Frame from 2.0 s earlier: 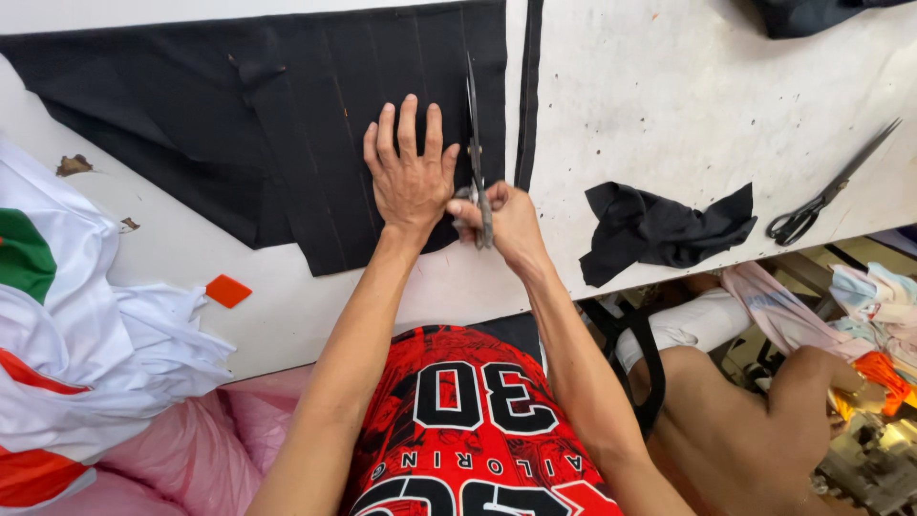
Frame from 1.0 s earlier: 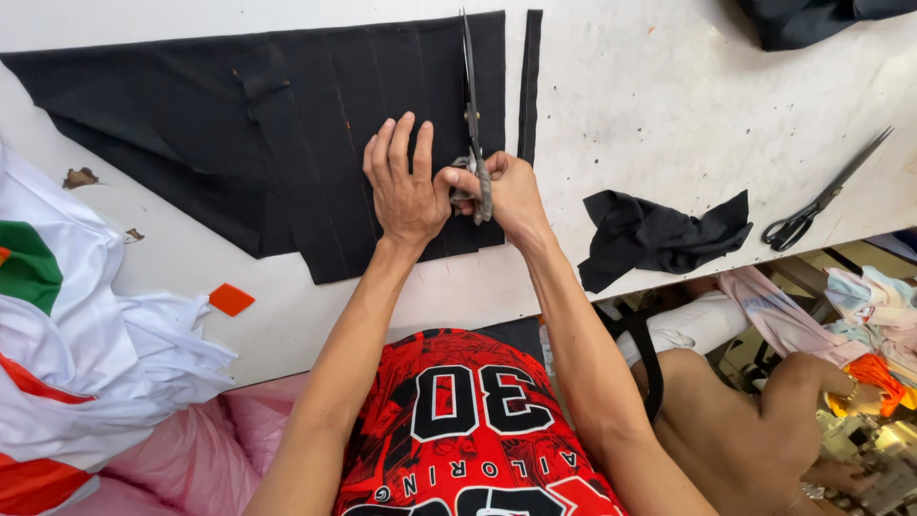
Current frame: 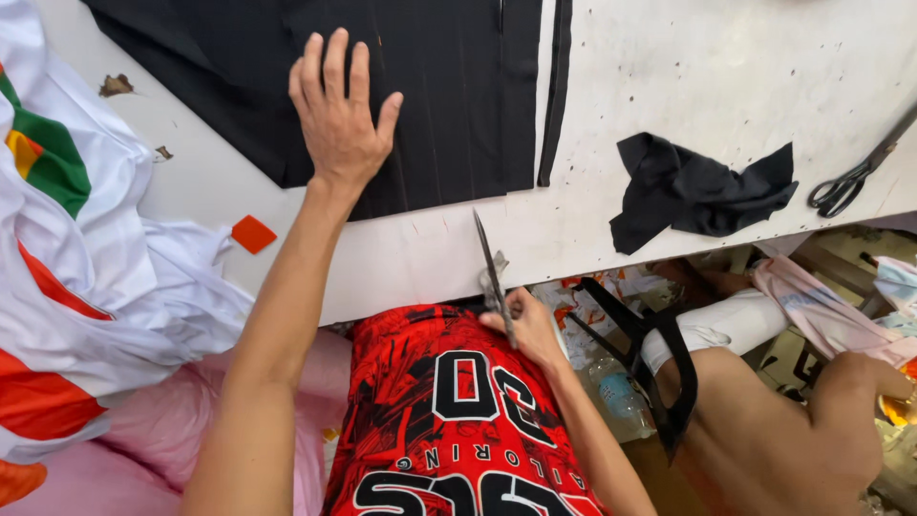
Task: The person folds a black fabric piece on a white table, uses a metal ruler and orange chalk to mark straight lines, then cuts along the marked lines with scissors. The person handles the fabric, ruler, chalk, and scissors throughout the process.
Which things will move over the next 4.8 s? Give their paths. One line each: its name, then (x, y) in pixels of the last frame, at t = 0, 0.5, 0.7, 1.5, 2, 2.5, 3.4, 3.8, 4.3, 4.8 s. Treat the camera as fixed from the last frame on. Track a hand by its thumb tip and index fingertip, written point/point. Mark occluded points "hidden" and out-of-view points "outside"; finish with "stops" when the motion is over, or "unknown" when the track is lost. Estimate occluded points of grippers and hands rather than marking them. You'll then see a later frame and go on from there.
large tailor scissors with cloth-wrapped handles: (494, 280) (480, 254) (479, 253) (477, 210) (475, 189) (473, 159) (470, 122) (468, 108) (465, 89) (463, 62)
right hand: (483, 317)/(503, 315) (459, 284)/(487, 283) (459, 284)/(489, 282) (454, 246)/(487, 246) (451, 227)/(486, 227) (447, 198)/(484, 203) (442, 164)/(468, 174) (439, 152)/(466, 165) (434, 131)/(463, 145) (431, 102)/(460, 121)

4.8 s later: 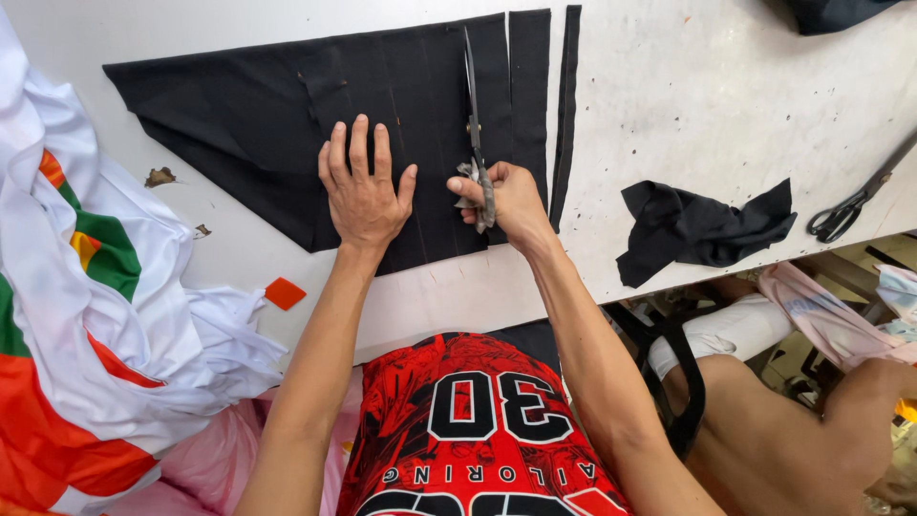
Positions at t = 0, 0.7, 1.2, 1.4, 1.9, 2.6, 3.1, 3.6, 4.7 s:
large tailor scissors with cloth-wrapped handles: (476, 140) (487, 190) (480, 138) (476, 130) (502, 248) (466, 301) (467, 300) (462, 286) (456, 247)
right hand: (448, 180)/(474, 190) (469, 233)/(490, 239) (457, 165)/(491, 182) (452, 160)/(485, 175) (488, 290)/(519, 293) (450, 333)/(478, 331) (449, 336)/(476, 331) (444, 317)/(471, 314) (433, 284)/(468, 282)

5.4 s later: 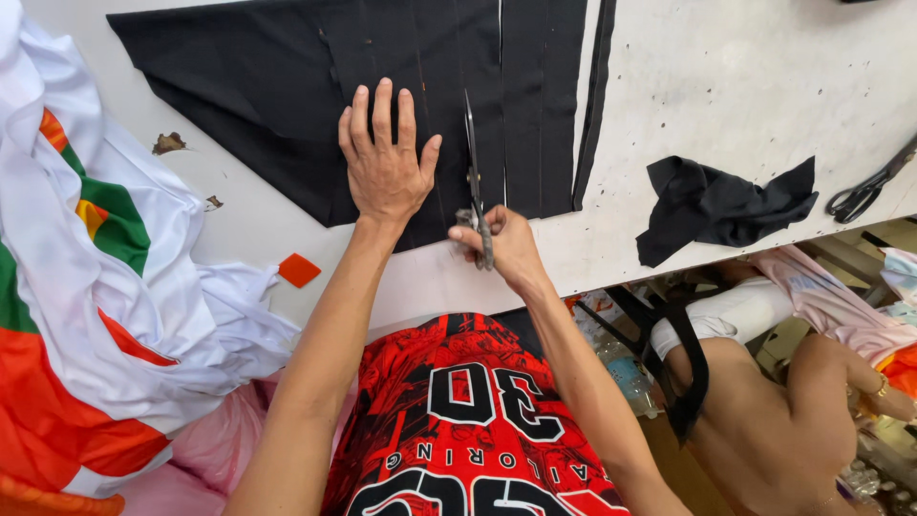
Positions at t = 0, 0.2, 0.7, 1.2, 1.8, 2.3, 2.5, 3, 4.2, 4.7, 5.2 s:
large tailor scissors with cloth-wrapped handles: (476, 186) (473, 174) (470, 148) (468, 124) (465, 99) (492, 223) (496, 312) (458, 290) (453, 260) (449, 239) (445, 213)
left hand: (439, 135)/(407, 91) (438, 135)/(406, 92) (438, 133)/(406, 91) (440, 135)/(406, 91) (442, 145)/(404, 94) (432, 182)/(398, 113) (406, 163)/(374, 120) (401, 163)/(367, 116) stops
right hand: (450, 231)/(485, 231) (446, 218)/(483, 218) (441, 193)/(479, 195) (437, 168)/(465, 178) (437, 140)/(463, 155) (483, 277)/(517, 275) (494, 360)/(514, 350) (442, 321)/(470, 318) (432, 297)/(462, 292) (427, 277)/(460, 273) (418, 252)/(454, 250)

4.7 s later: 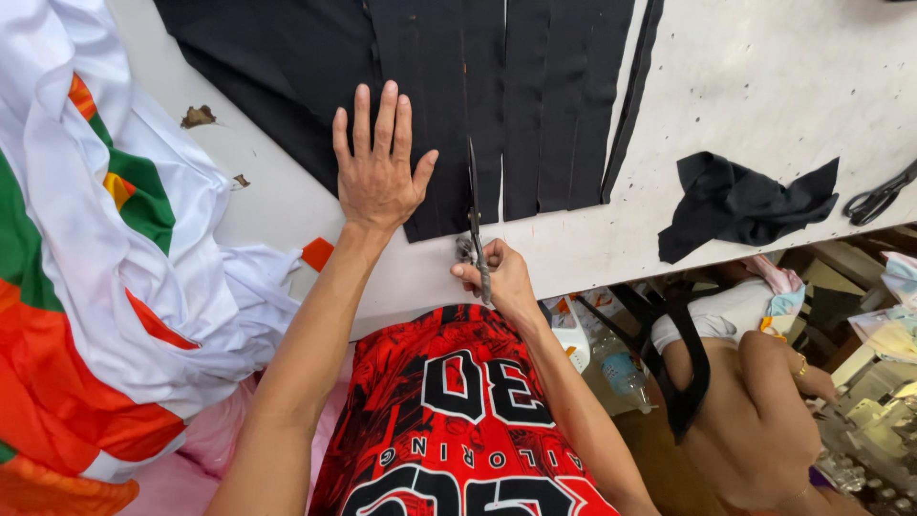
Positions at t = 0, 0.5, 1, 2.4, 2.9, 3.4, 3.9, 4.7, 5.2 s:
large tailor scissors with cloth-wrapped handles: (476, 229) (474, 203) (472, 177) (471, 113) (471, 89) (470, 77) (486, 310) (452, 289) (447, 285)
left hand: (438, 147)/(405, 97) (437, 146)/(406, 97) (438, 149)/(408, 93) (440, 147)/(409, 93) (440, 148)/(407, 92) (438, 150)/(406, 92) (428, 176)/(417, 138) (418, 231)/(408, 192) (422, 226)/(409, 186)
right hand: (452, 267)/(484, 264) (447, 242)/(482, 241) (443, 221)/(470, 223) (438, 158)/(468, 169) (437, 137)/(466, 149) (438, 121)/(467, 134) (474, 346)/(502, 346) (430, 325)/(453, 317) (424, 323)/(451, 315)

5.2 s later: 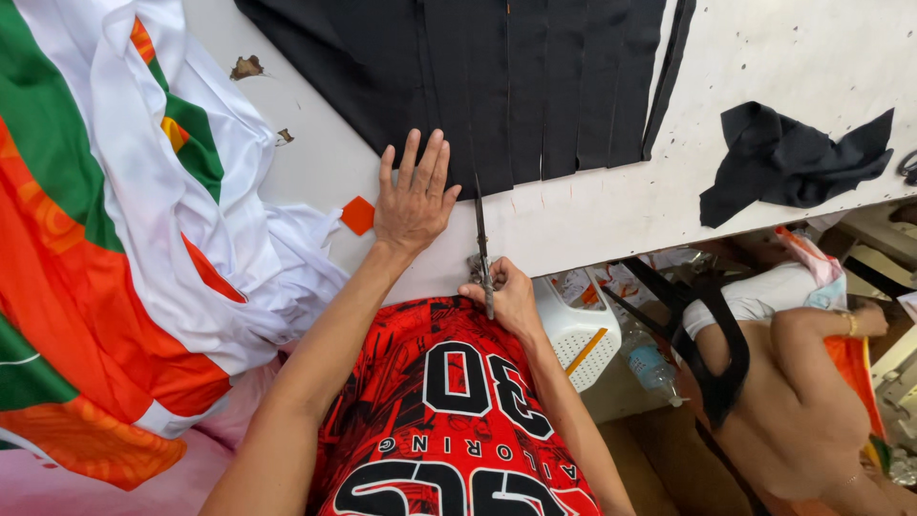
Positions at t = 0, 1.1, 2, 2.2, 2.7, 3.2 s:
large tailor scissors with cloth-wrapped handles: (483, 252) (479, 215) (475, 164) (473, 143) (472, 113) (469, 75)
right hand: (460, 291)/(487, 284) (454, 254)/(479, 253) (448, 205)/(474, 211) (449, 183)/(476, 192) (448, 157)/(471, 166) (441, 125)/(469, 137)

